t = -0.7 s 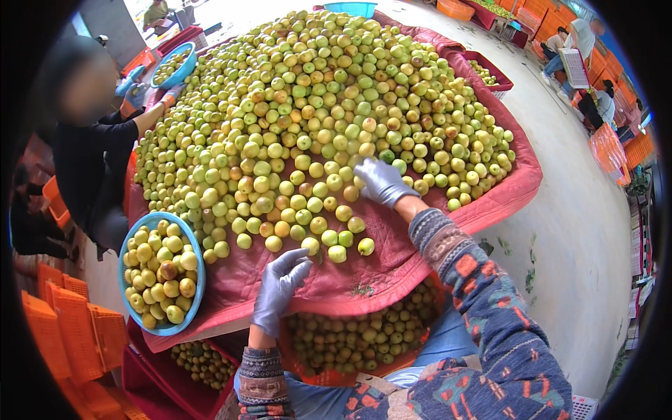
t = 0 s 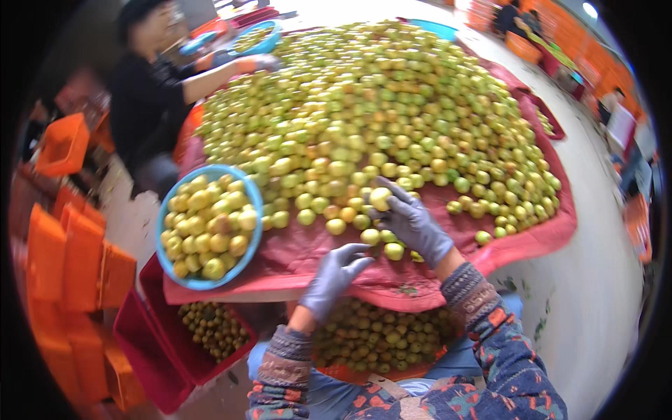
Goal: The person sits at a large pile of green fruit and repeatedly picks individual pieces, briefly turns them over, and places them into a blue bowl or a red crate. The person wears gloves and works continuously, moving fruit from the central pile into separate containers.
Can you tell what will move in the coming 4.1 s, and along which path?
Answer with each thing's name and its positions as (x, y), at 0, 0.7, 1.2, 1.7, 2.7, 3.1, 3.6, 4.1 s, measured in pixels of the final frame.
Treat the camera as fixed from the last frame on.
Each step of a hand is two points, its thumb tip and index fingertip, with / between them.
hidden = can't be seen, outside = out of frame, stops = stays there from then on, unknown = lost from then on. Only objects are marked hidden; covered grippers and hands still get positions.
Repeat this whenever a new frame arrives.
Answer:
yellow-green fruit: (380, 198) (214, 210) hidden hidden hidden hidden hidden hidden
bunch of green fruit: (376, 235) (376, 235) (376, 235) (376, 235) (424, 278) (427, 307) hidden hidden
left hand: (371, 258)/(370, 247) (352, 256)/(349, 247) (355, 249)/(333, 211) (343, 251)/(326, 212) (401, 290)/(405, 254) (409, 319)/(420, 297) (420, 326)/(434, 304) (342, 232)/(325, 203)
right hand: (394, 195)/(377, 180) (232, 206)/(209, 197) (362, 204)/(357, 183) (432, 222)/(434, 199) (422, 275)/(408, 259) (434, 316)/(417, 303) (443, 149)/(455, 130) (386, 168)/(386, 149)

